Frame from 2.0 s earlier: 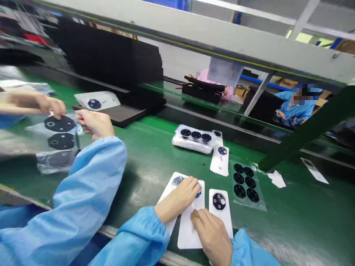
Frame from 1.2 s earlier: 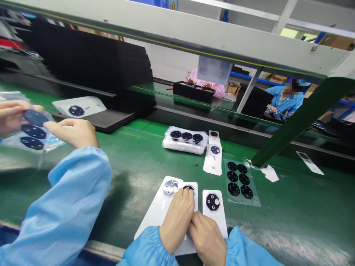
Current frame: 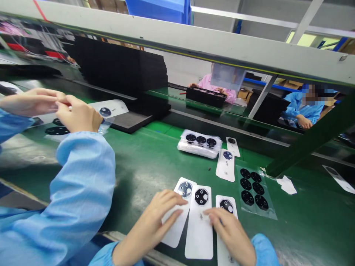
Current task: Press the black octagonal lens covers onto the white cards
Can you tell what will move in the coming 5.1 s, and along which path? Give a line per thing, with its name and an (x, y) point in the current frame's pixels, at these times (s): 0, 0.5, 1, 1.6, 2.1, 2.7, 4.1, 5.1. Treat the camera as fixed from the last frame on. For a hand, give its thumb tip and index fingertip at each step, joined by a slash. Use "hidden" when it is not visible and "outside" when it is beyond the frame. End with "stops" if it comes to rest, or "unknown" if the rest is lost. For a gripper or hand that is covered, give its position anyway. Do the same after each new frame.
left hand: (180, 209)/(188, 207) (203, 229)/(203, 225) (202, 231)/(201, 227) (201, 230)/(200, 228) (201, 232)/(199, 228) (179, 192)/(185, 188) (192, 190)/(192, 187) (184, 189)/(189, 190)
right hand: (212, 213)/(203, 216) (220, 197)/(210, 200) (219, 196)/(210, 200) (220, 194)/(209, 197) (220, 196)/(210, 200) (200, 194)/(196, 194) (189, 218)/(180, 213) (189, 219)/(180, 212)

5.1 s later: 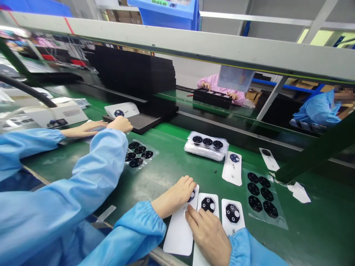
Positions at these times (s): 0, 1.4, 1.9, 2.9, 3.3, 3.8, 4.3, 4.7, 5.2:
blue protective film: (191, 195) (209, 187) (189, 235) hidden hidden hidden hidden hidden (194, 259)
left hand: (190, 190)/(195, 192) (207, 179)/(209, 179) (189, 221)/(189, 228) (187, 206)/(193, 200) (185, 208)/(193, 201) (185, 209)/(193, 202) stops
right hand: (194, 220)/(186, 213) (195, 221)/(186, 211) (198, 227)/(195, 220) (206, 202)/(200, 204) (209, 195)/(198, 199) (208, 194)/(199, 200) (212, 192)/(200, 196) (210, 192)/(201, 200) (210, 194)/(200, 200)

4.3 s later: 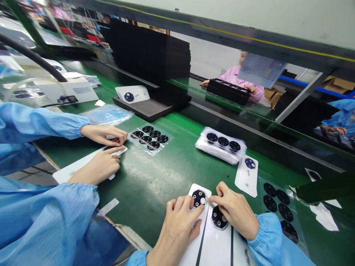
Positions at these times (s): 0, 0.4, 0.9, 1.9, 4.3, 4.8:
white phone back card: (194, 224) (194, 225) (194, 225) (194, 225) (186, 214) (186, 214)
left hand: (193, 216)/(203, 209) (193, 216)/(203, 211) (195, 217)/(201, 209) (194, 217)/(198, 208) outside outside

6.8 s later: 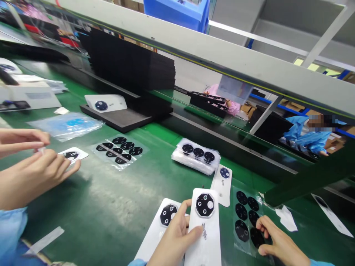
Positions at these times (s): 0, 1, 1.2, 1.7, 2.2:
white phone back card: (204, 233) (202, 229) stops
left hand: (209, 225)/(203, 205) (202, 215)/(197, 198) (202, 215)/(196, 197) (201, 214)/(195, 195) (201, 217)/(198, 197)

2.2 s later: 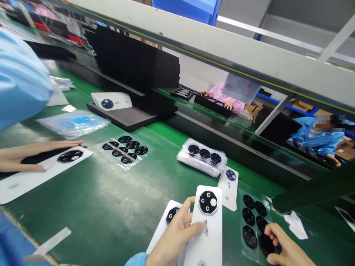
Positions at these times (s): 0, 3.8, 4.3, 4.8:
white phone back card: (206, 232) (167, 208) (180, 220) (192, 230)
left hand: (211, 224)/(205, 202) (165, 197)/(165, 185) (176, 216)/(177, 198) unknown

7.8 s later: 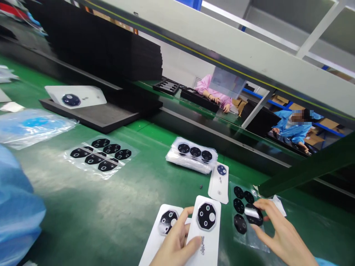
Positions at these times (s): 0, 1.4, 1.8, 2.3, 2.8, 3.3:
white phone back card: (203, 241) (210, 245) (210, 245) (211, 244) (211, 248) (207, 251)
black octagonal lens cover: (254, 214) (213, 218) (214, 218) (214, 218) (212, 221) (208, 222)
left hand: (207, 234)/(201, 212) (203, 221)/(206, 213) (203, 221)/(204, 211) (202, 221)/(202, 209) (205, 217)/(207, 213) (204, 217)/(206, 214)
right hand: (255, 224)/(254, 209) (220, 229)/(215, 212) (220, 229)/(214, 211) (220, 228)/(214, 211) (219, 230)/(211, 215) (215, 232)/(208, 218)

